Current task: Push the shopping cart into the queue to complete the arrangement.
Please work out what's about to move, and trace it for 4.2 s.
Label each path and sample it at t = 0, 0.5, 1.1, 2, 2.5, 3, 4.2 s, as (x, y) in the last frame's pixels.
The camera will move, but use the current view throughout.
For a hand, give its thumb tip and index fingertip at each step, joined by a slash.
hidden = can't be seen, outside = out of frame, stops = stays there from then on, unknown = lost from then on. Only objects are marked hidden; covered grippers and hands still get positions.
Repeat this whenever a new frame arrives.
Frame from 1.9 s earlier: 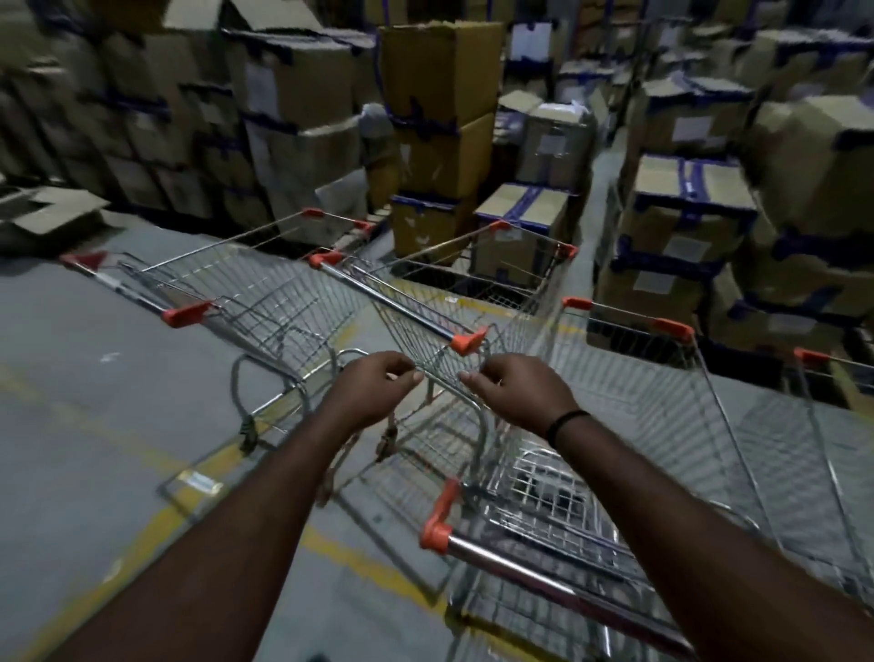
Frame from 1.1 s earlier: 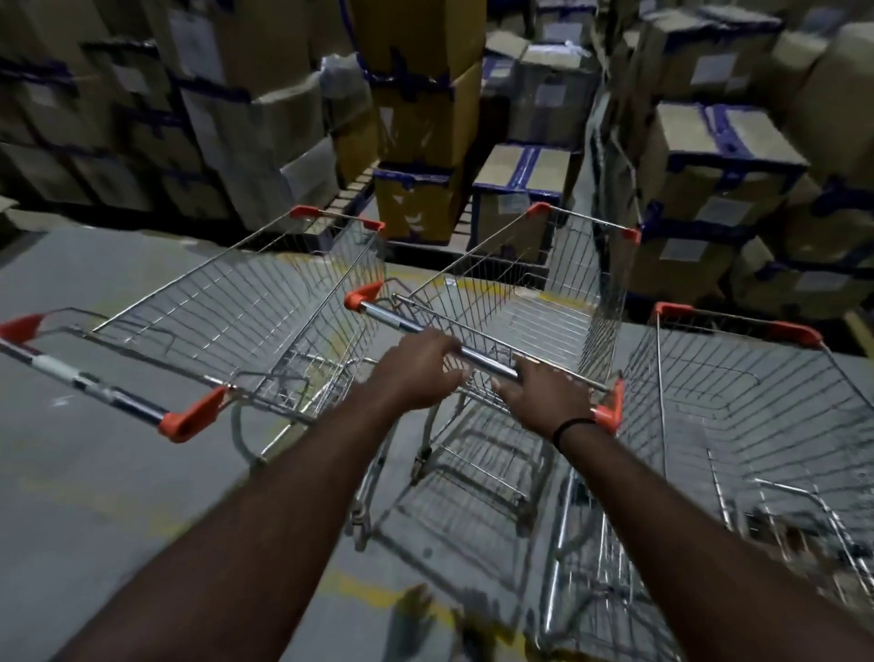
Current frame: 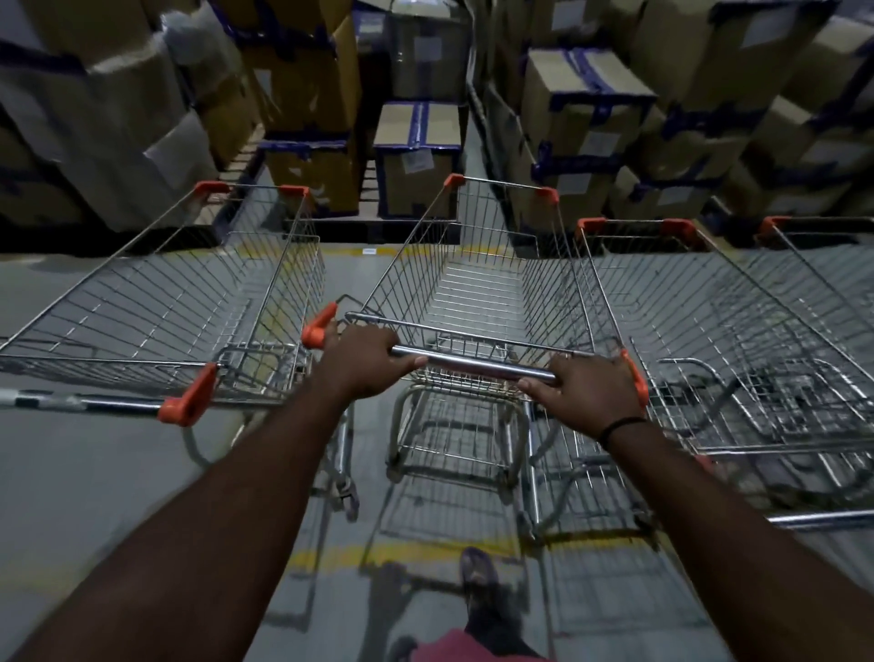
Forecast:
shopping cart with plain chrome handle: (475, 306) (474, 328) (451, 356) (448, 376) (447, 377) (450, 378) (474, 364)
left hand: (427, 351)/(392, 360) (425, 409)/(386, 413) (420, 498)/(379, 489) (429, 555)/(387, 523) (425, 563)/(392, 544) (385, 549)/(380, 535) (187, 394)/(185, 393)
right hand: (521, 379)/(558, 390) (533, 436)/(566, 430) (552, 503)/(581, 489) (582, 544)/(605, 499) (588, 549)/(608, 504) (531, 563)/(559, 537) (194, 423)/(230, 413)

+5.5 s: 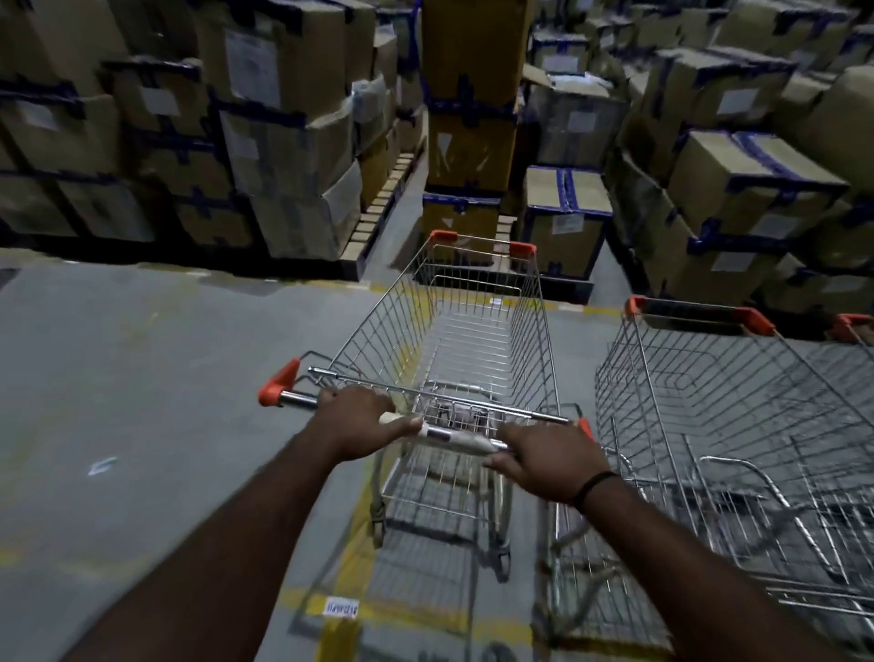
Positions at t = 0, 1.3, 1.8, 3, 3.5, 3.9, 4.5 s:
shopping cart with white-labelled handle: (457, 358) (440, 369) (443, 425) (419, 486) (422, 494) (420, 499) (414, 500)
left hand: (422, 416)/(386, 425) (426, 432)/(391, 440) (416, 529)/(377, 533) (390, 658)/(348, 647) outside/(342, 655) outside/(340, 658) outside/(321, 612)
right hand: (485, 457)/(503, 434) (499, 447)/(534, 452) (508, 555)/(549, 550) outside outside outside outside

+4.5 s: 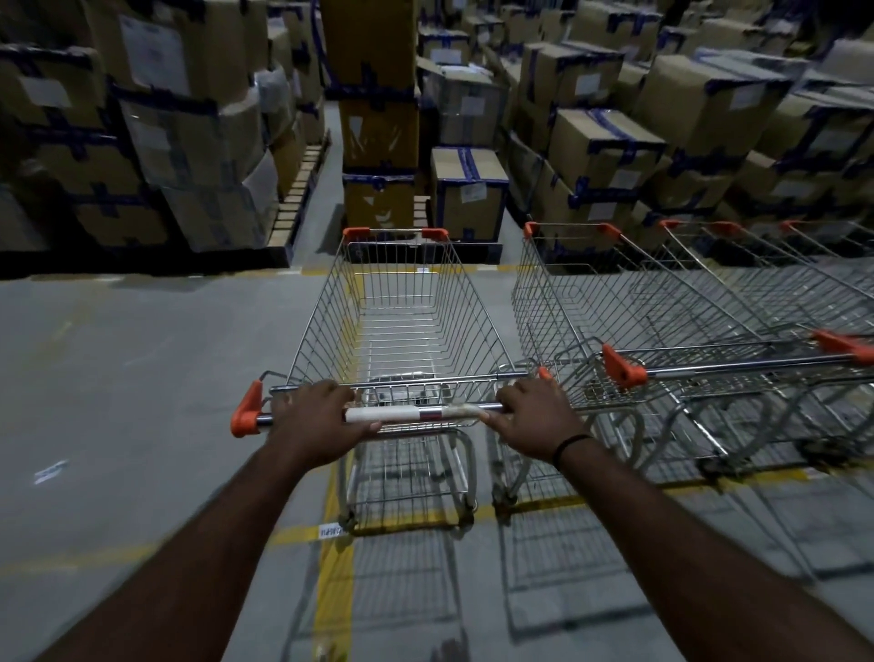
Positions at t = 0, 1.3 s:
shopping cart with white-labelled handle: (399, 348) (377, 332)
left hand: (382, 421)/(357, 395) (368, 403)/(338, 395)
right hand: (480, 412)/(502, 412) (456, 410)/(479, 397)

